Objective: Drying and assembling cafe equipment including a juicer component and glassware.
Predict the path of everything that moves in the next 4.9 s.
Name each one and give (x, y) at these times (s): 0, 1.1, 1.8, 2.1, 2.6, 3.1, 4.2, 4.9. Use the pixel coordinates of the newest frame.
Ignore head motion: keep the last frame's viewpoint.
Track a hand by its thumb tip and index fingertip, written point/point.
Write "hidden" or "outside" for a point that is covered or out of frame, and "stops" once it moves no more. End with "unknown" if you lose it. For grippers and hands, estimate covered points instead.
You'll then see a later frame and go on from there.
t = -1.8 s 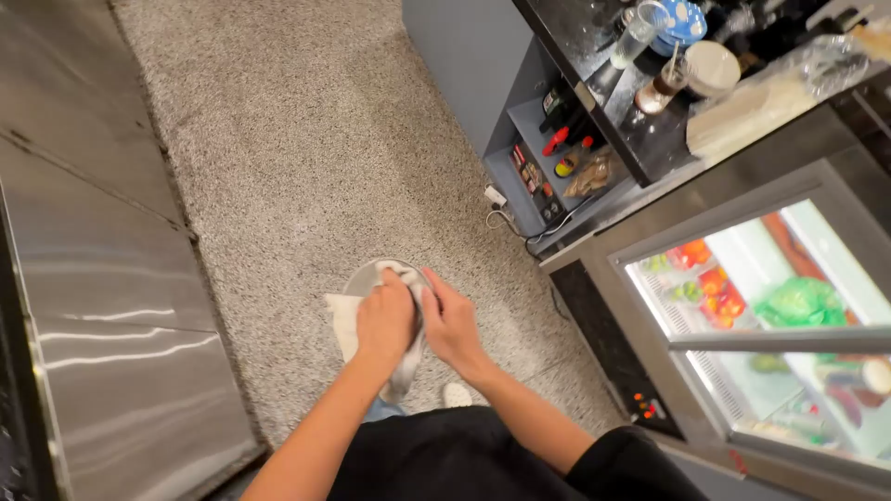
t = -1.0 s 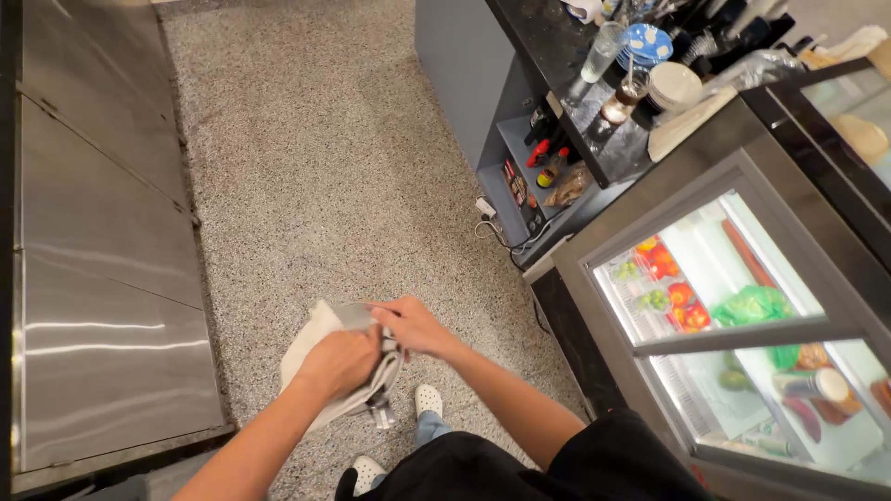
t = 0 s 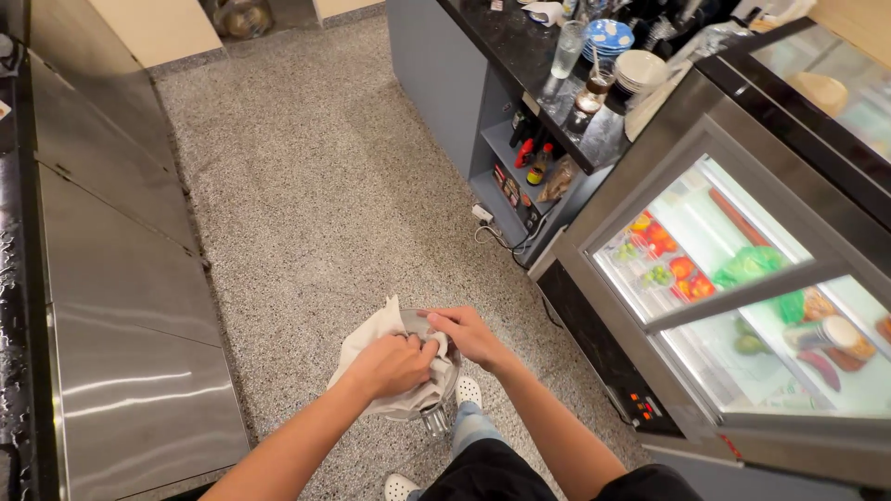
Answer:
white drying cloth: (390, 355) (366, 248) (363, 198) (278, 164) (341, 186) (334, 170) (234, 288) (258, 219)
clear plastic juicer bowl with spout: (415, 365) (388, 247) (369, 181) (385, 165) (364, 170) (341, 213) (294, 253) (323, 226)
left hand: (427, 374)/(418, 352) (396, 241)/(389, 229) (363, 166)/(355, 176) (249, 146)/(263, 152) (345, 180)/(334, 174) (334, 178)/(328, 172) (224, 276)/(243, 277) (278, 219)/(266, 211)
right hand: (431, 320)/(417, 314) (406, 207)/(400, 208) (395, 162)/(393, 155) (421, 146)/(418, 140) (388, 150)/(386, 141) (364, 176)/(353, 176) (292, 283)/(295, 291) (305, 250)/(292, 261)

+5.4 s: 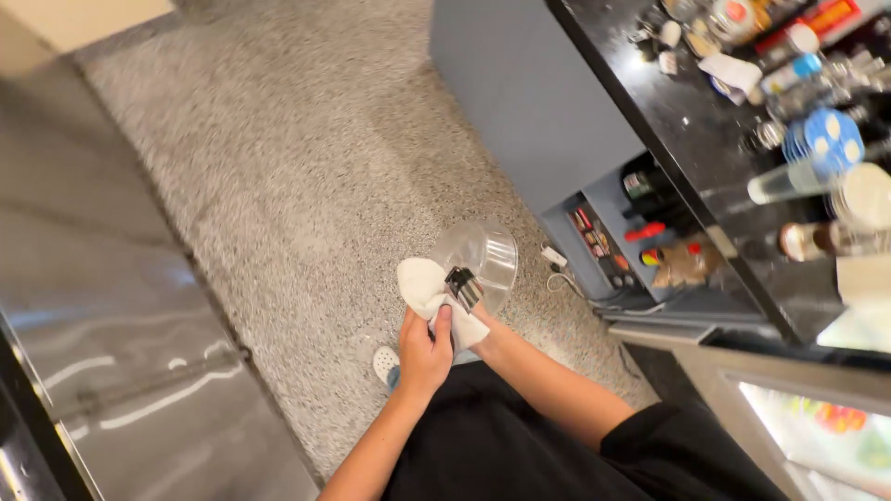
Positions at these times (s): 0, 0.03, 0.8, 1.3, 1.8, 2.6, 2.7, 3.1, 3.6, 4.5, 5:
white drying cloth: (432, 292) (433, 291) (445, 296) (454, 302) (455, 301) (446, 307) (446, 306) (440, 315) (443, 318) (424, 298) (422, 263)
clear plastic juicer bowl with spout: (475, 267) (480, 267) (503, 296) (510, 312) (510, 313) (499, 309) (498, 307) (490, 294) (491, 290) (487, 268) (493, 273)
left hand: (446, 311)/(444, 294) (447, 310)/(445, 295) (455, 310)/(460, 298) (459, 305)/(470, 294) (459, 303)/(470, 295) (448, 299)/(461, 293) (446, 298)/(460, 293) (435, 286)/(451, 288) (430, 287)/(450, 287) (408, 271)/(423, 266) (411, 265)/(428, 264)
right hand: (446, 281)/(432, 285) (449, 281)/(436, 284) (462, 299)/(454, 292) (474, 306)/(459, 294) (466, 309)/(466, 291) (463, 303)/(469, 284) (457, 306)/(469, 284) (469, 286)/(466, 273) (476, 278)/(490, 265) (501, 287)/(506, 276) (512, 292)/(518, 281)

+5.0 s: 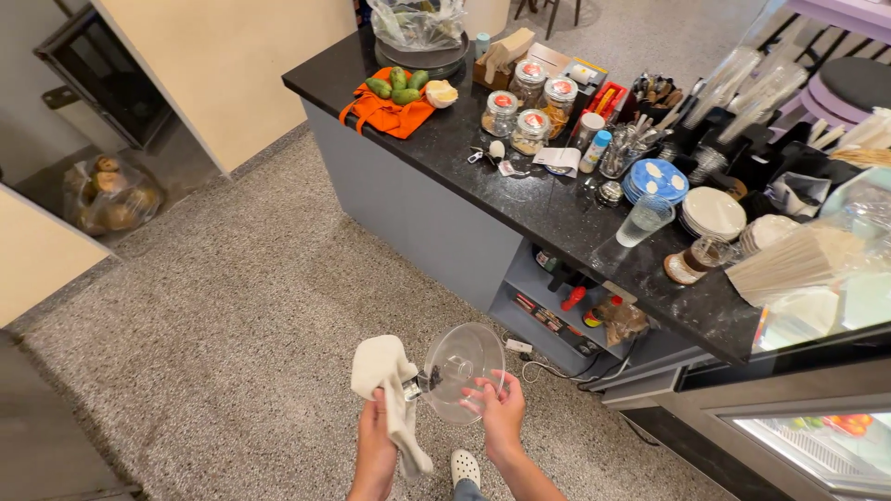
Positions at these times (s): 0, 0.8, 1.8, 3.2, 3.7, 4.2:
white drying cloth: (388, 387) (410, 446) (436, 456) outside outside outside
clear plastic juicer bowl with spout: (465, 373) (455, 393) (453, 378) (466, 452) outside outside
left hand: (377, 393)/(396, 386) (420, 438)/(416, 427) (427, 441)/(424, 434) outside outside outside
right hand: (489, 386)/(492, 373) (492, 382)/(487, 365) (480, 346)/(465, 336) (488, 414)/(470, 410) outside outside

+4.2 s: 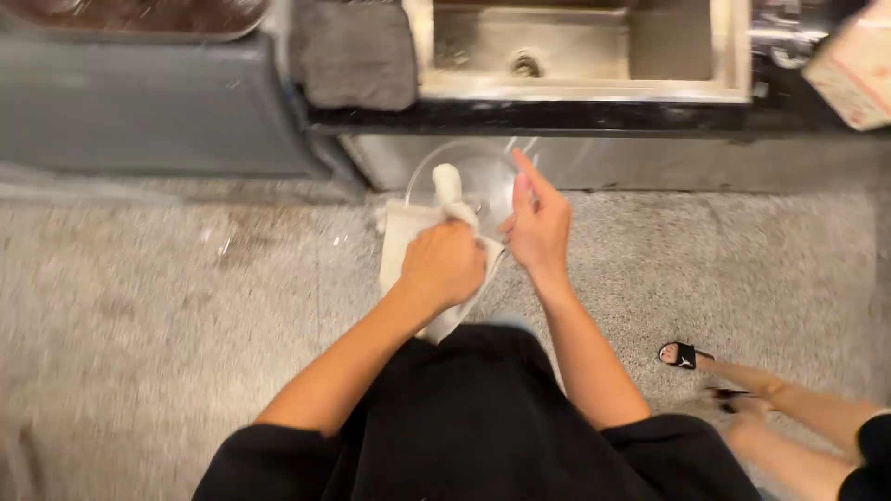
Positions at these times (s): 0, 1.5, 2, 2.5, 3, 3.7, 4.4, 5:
white drying cloth: (425, 250) (449, 37) (434, 109) (301, 131) (265, 149) (288, 156) outside outside
clear plastic juicer bowl with spout: (466, 199) (524, 101) (536, 111) outside (369, 19) (446, 101) (23, 80) outside
left hand: (470, 251)/(457, 251) (476, 69)/(486, 61) (410, 116)/(441, 116) (282, 150)/(300, 138) (241, 137)/(255, 130) (274, 106)/(269, 97) outside outside
right hand: (517, 175)/(514, 151) (492, 98)/(494, 69) (501, 55)/(484, 58) (398, 11)/(392, 26) (306, 35)/(316, 60) (450, 76)/(444, 85) (19, 18)/(44, 38) outside

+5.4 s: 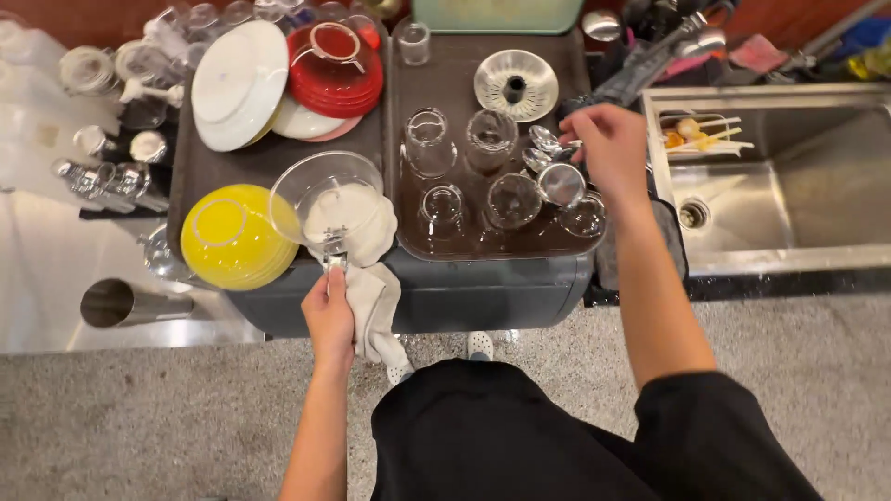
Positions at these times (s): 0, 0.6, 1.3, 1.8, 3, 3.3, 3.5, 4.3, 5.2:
white drying cloth: (373, 313) (391, 365) (446, 350) (656, 286) outside outside outside outside outside
slotted metal juicer strainer: (515, 86) (502, 81) (568, 62) (733, 268) outside hidden hidden hidden hidden
left hand: (335, 273)/(351, 272) (385, 322)/(376, 301) (434, 333)/(444, 303) (617, 402)/(617, 291) outside outside outside outside outside
right hand: (577, 118)/(567, 122) (508, 98)/(506, 67) (572, 83)/(571, 43) (777, 275)/(777, 237) outside outside outside outside outside

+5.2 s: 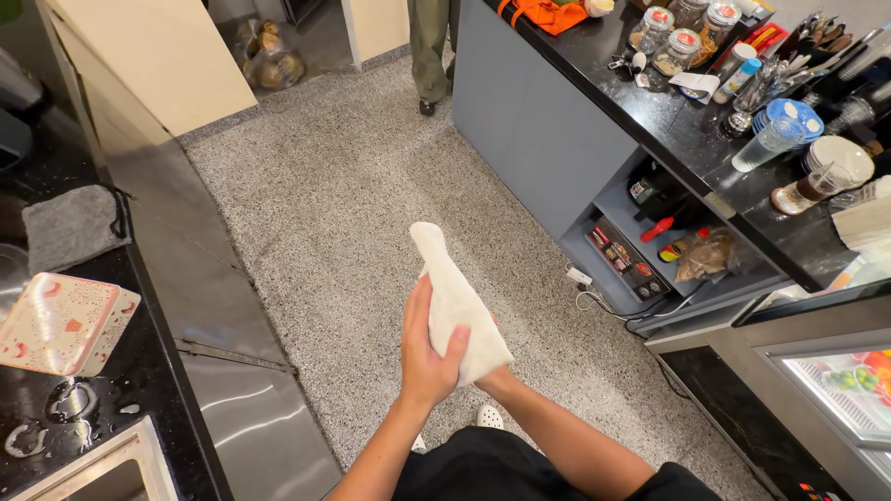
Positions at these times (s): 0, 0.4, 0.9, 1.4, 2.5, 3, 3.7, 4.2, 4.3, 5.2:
white drying cloth: (457, 309) (414, 316) (319, 317) (477, 311) (363, 330) (254, 440) outside outside outside outside
slotted metal juicer strainer: hidden (475, 245) (499, 259) hidden hidden hidden outside outside outside outside
left hand: (463, 325)/(429, 276) (381, 303)/(395, 297) (355, 338)/(376, 290) (477, 327)/(451, 273) (355, 359)/(355, 326) (295, 441)/(220, 439) outside outside outside outside
right hand: (442, 334)/(446, 305) (485, 230)/(467, 229) (500, 256)/(496, 242) (463, 324)/(463, 300) (377, 384)/(368, 350) (316, 425)/(291, 414) outside outside outside outside

